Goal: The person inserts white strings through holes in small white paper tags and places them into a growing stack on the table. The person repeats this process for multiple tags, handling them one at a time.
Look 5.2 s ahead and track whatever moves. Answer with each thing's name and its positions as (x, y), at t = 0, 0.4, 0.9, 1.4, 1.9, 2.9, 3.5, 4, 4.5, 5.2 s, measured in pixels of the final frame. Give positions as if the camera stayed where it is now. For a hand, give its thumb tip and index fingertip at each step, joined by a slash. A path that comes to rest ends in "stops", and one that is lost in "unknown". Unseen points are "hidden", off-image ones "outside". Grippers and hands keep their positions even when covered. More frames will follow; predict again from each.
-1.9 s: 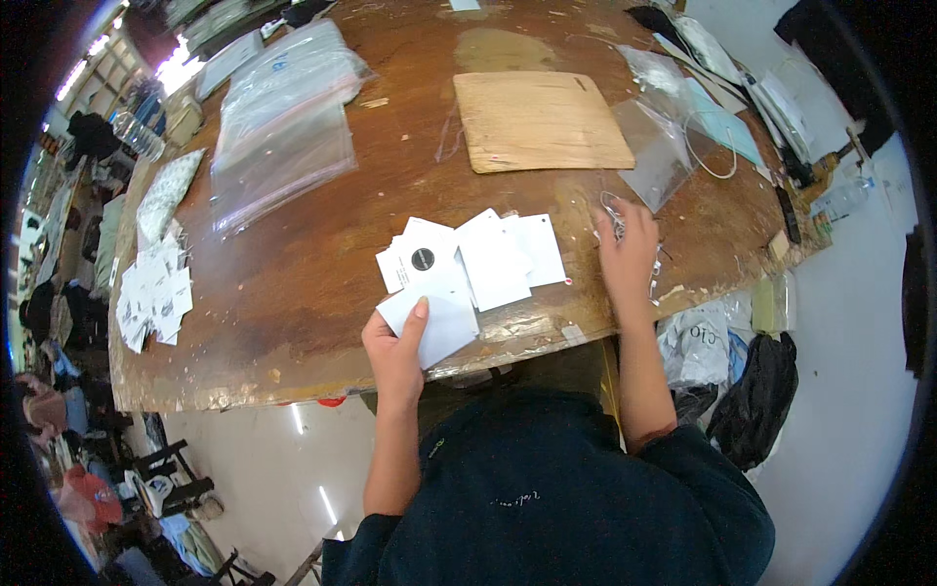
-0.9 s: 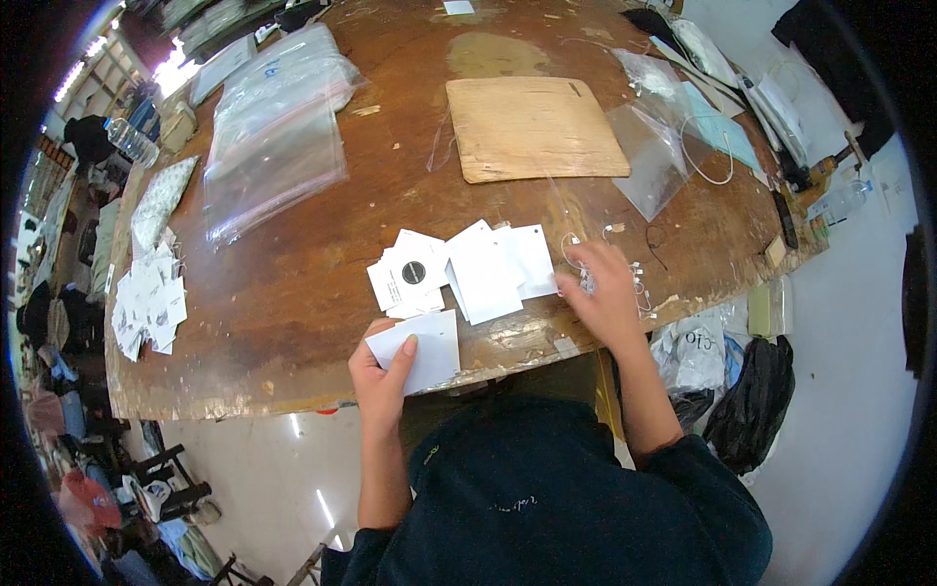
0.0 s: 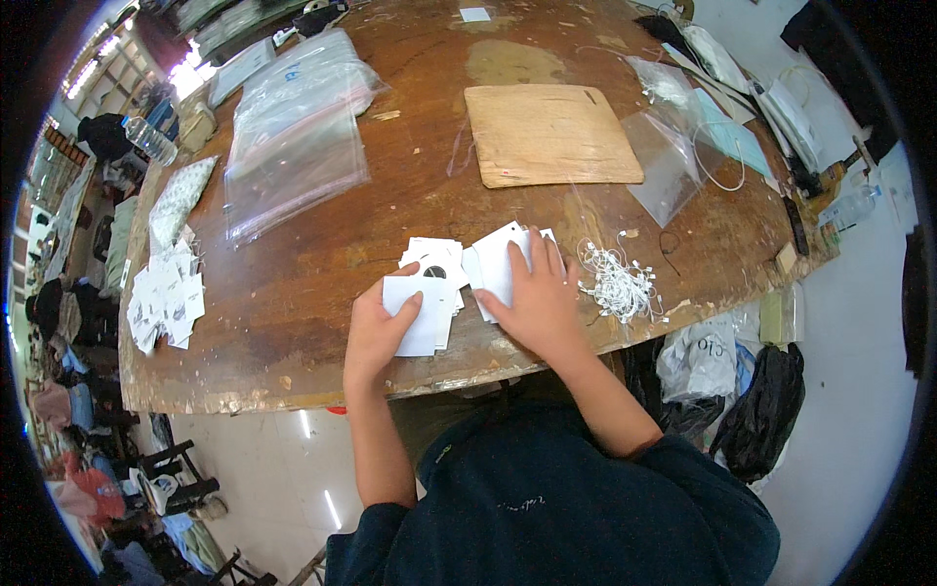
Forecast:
pair of white paper tags: (414, 314) (411, 311) (438, 337) (444, 334) (449, 333) (456, 339) (445, 343) (309, 328) (275, 330) (275, 330)
white tag string: hidden hidden hidden (666, 245) (639, 223) hidden (469, 300) (349, 301) (242, 302) (242, 302)
plain white paper tag: hidden hidden hidden hidden hidden hidden (493, 284) (493, 284) (504, 277) (531, 266)
left hand: (420, 297)/(416, 269) (416, 293)/(415, 269) (434, 324)/(434, 303) (433, 315)/(424, 304) (441, 318)/(430, 305) (447, 323)/(435, 310) (454, 338)/(443, 322) (327, 342)/(320, 328) (420, 295)/(396, 276) (394, 294)/(360, 278)
right hand: (488, 292)/(514, 244) (495, 286)/(511, 241) (587, 252)/(591, 244) (685, 212)/(692, 203) (664, 192)/(661, 191) (654, 230)/(646, 234) (467, 308)/(469, 307) (480, 248)/(494, 239) (500, 295)/(535, 271) (543, 264)/(542, 268)

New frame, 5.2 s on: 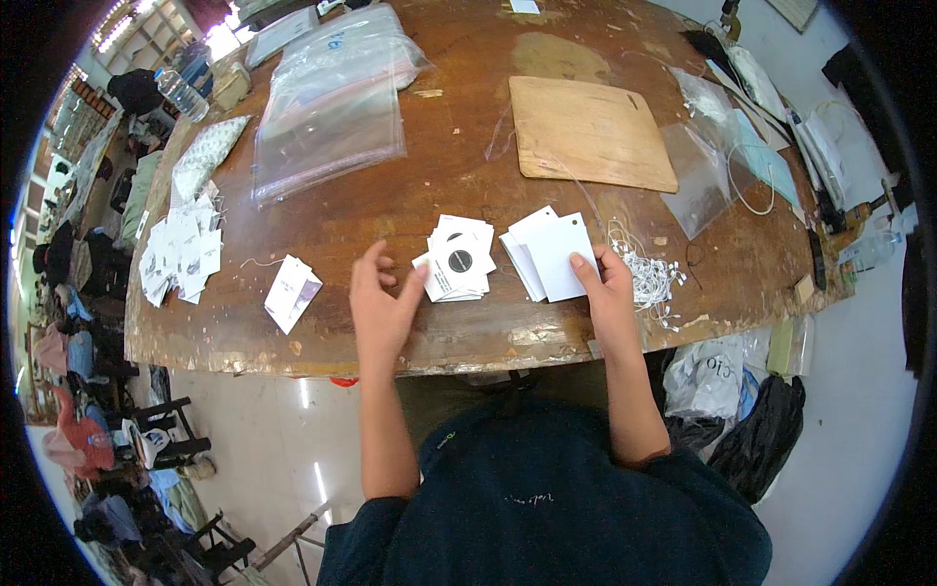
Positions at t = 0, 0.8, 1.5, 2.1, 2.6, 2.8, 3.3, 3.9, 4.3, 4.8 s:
white tag with round black logo: (458, 261) (475, 288) (491, 295) (488, 300) (488, 302) (520, 313) (522, 361) (500, 321) (480, 314) (486, 308)
plain white paper tag: (562, 258) (514, 289) (502, 305) (497, 312) (495, 313) (520, 325) (516, 369) (497, 336) (481, 327) (480, 327)
white tag string: hidden hidden hidden (617, 258) (679, 201) (634, 225) (519, 325) (511, 310) (505, 300) (497, 300)
left hand: (419, 270)/(386, 250) (445, 266)/(467, 248) (502, 298)/(495, 282) (498, 302)/(483, 282) (496, 303)/(483, 285) (524, 324)/(517, 300) (517, 368)/(518, 346) (505, 329)/(496, 309) (488, 319)/(474, 302) (483, 334)/(481, 321)
right hand: (572, 259)/(570, 263) (522, 288)/(521, 287) (525, 293)/(515, 288) (604, 242)/(608, 229) (689, 192)/(681, 186) (615, 231)/(608, 229) (526, 327)/(519, 307) (621, 267)/(622, 273) (512, 302)/(514, 301) (499, 302)/(500, 305)

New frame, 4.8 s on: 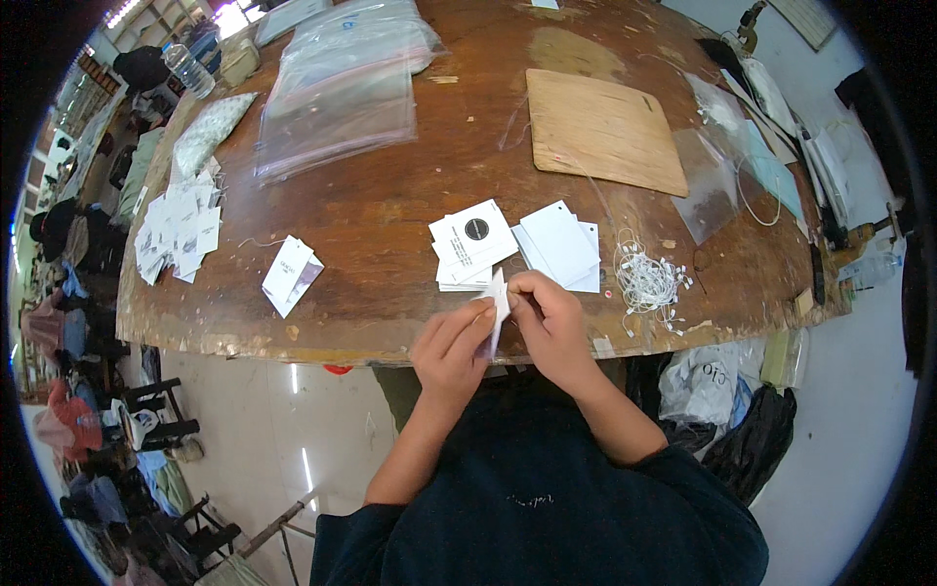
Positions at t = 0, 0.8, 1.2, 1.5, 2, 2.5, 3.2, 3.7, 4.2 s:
white tag with round black logo: (496, 300) (294, 266) (290, 277) stops
plain white paper tag: (490, 319) (299, 280) (286, 287) stops
white tag string: (505, 293) (335, 252) stops
white tag with round black logo: (473, 236) (472, 234) (466, 277) (449, 301) (474, 292) (495, 289) (498, 295) hidden hidden
plain white paper tag: (558, 243) (558, 243) (558, 243) (554, 240) (570, 249) (504, 300) (505, 305) (503, 309) (516, 319)
left hand: (490, 327)/(489, 313) (310, 281)/(292, 268) (449, 305)/(441, 268) (439, 290)/(438, 272) (457, 289)/(464, 267) (503, 293)/(489, 268) (508, 296)/(488, 272) (509, 301)/(489, 277) (527, 320)/(519, 291)
right hand: (509, 295)/(509, 298) (486, 256)/(481, 214) (475, 309)/(491, 264) (557, 262)/(592, 240) (596, 259)/(592, 265) (528, 279)/(521, 281) (530, 284)/(523, 287) (644, 217)/(640, 208) (643, 219)/(634, 204)

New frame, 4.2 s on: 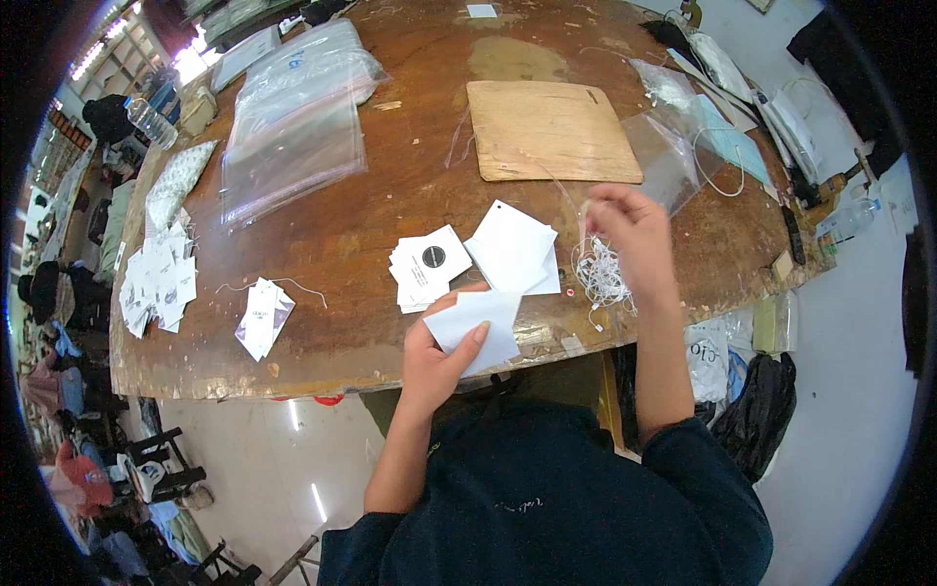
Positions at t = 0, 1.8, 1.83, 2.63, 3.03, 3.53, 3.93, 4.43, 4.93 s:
white tag with round black logo: hidden hidden hidden (355, 325) (269, 307) (264, 321) stops
plain white paper tag: (474, 331) (415, 337) (417, 338) (349, 342) (274, 320) (263, 336) stops
white tag string: (583, 224) (473, 304) (460, 310) (390, 305) (270, 271) stops
white tag with round black logo: (432, 258) (432, 258) (432, 258) (432, 258) (438, 255) (417, 319) (414, 313) (415, 297) (441, 286)
plain white paper tag: (514, 242) (514, 242) (514, 242) (514, 242) (514, 242) (514, 242) (506, 235) (519, 220) (427, 307)
left hand: (488, 330)/(477, 303) (424, 329)/(401, 305) (425, 329)/(405, 307) (367, 348)/(369, 331) (280, 325)/(263, 315) (409, 318)/(402, 295) (403, 310)/(394, 291) (393, 302)/(396, 279) (432, 295)/(424, 272)
right hand: (591, 213)/(580, 200) (479, 294)/(472, 294) (472, 300)/(467, 300) (447, 232)/(454, 234) (444, 265)/(455, 228) (452, 298)/(460, 297) (517, 238)/(540, 216) (536, 215)/(539, 217) (463, 291)/(471, 292)

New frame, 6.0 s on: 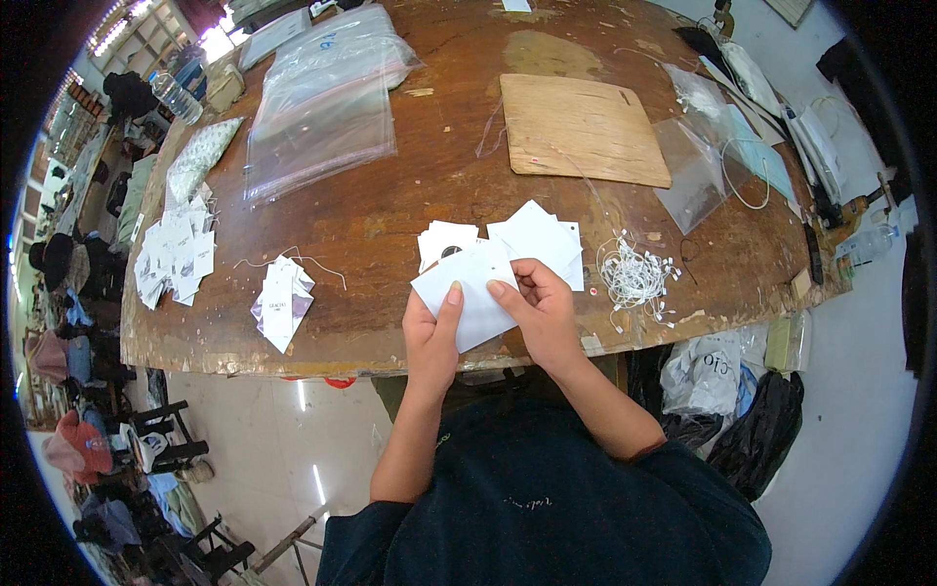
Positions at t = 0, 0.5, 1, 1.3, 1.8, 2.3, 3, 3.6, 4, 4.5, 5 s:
white tag with round black logo: (466, 284) (471, 290) (473, 292) hidden hidden hidden (442, 318) (287, 291) (288, 303) stops
plain white paper tag: (466, 297) (463, 296) (463, 299) (495, 311) (535, 373) (466, 306) (456, 337) (294, 306) (292, 318) stops
white tag string: hidden hidden (646, 217) (635, 226) (573, 291) (494, 279) (466, 292) (309, 265) stops
white tag with round black logo: (457, 255) (457, 255) (457, 255) (457, 255) (457, 255) (457, 255) (457, 255) (459, 253) (450, 263) (424, 261) (408, 277)
left hand: (455, 288)/(446, 262) (457, 288)/(441, 266) (461, 289)/(445, 267) (491, 302)/(485, 273) (526, 358)/(530, 329) (463, 301)/(449, 279) (461, 336)/(471, 324) (319, 310)/(301, 288) (404, 283)/(387, 254) (414, 273)/(404, 273) (406, 281)/(392, 261)
right hand: (493, 287)/(492, 276) (553, 255)/(557, 241) (669, 206)/(666, 200) (647, 217)/(634, 208) (629, 217)/(617, 202) (500, 283)/(502, 279) (479, 271)/(486, 284) (485, 283)/(488, 241) (481, 284)/(473, 242) (490, 263)/(490, 230) (534, 247)/(560, 225)

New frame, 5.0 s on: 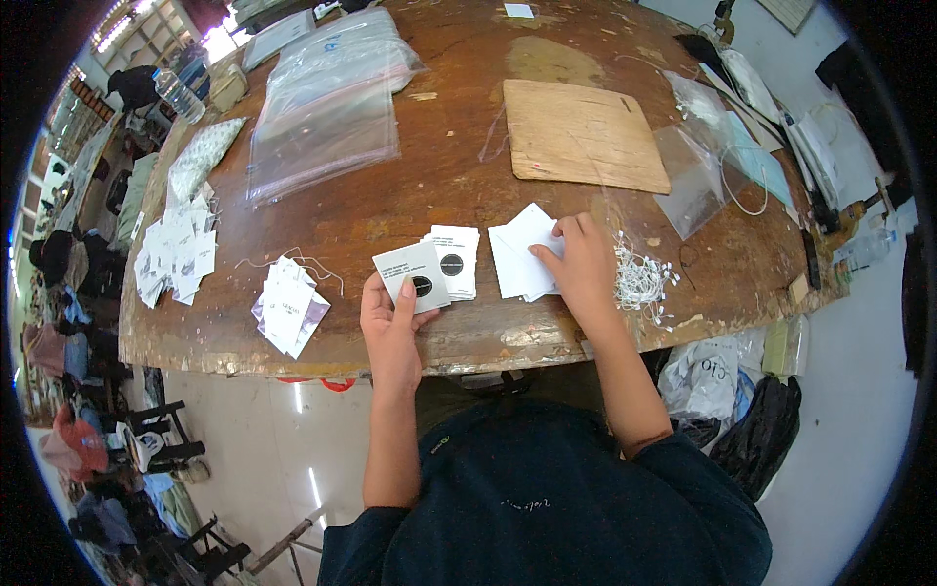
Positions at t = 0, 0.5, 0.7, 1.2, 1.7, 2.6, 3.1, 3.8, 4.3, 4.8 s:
white tag with round black logo: (411, 280) (426, 277) (428, 276) (454, 274) (489, 271) (474, 263) (477, 285) (468, 283) (469, 278) (469, 287)
plain white paper tag: (531, 242) (535, 245) (540, 239) (457, 283) (463, 275) (439, 288) (410, 280) (431, 304) (438, 300) (438, 300)
left hand: (409, 283)/(395, 264) (414, 280)/(404, 265) (415, 281)/(403, 263) (458, 279)/(445, 253) (449, 276)/(452, 258) (432, 288)/(437, 275) (423, 302)/(413, 263) (465, 320)/(460, 276) stops
right hand: (535, 251)/(561, 230) (552, 238)/(569, 238) (560, 230)/(569, 237) (492, 265)/(498, 270) (508, 256)/(502, 252) (476, 281)/(472, 255) (468, 293)/(475, 228) (460, 303)/(459, 237) (464, 300)/(457, 241) (472, 289)/(461, 242)

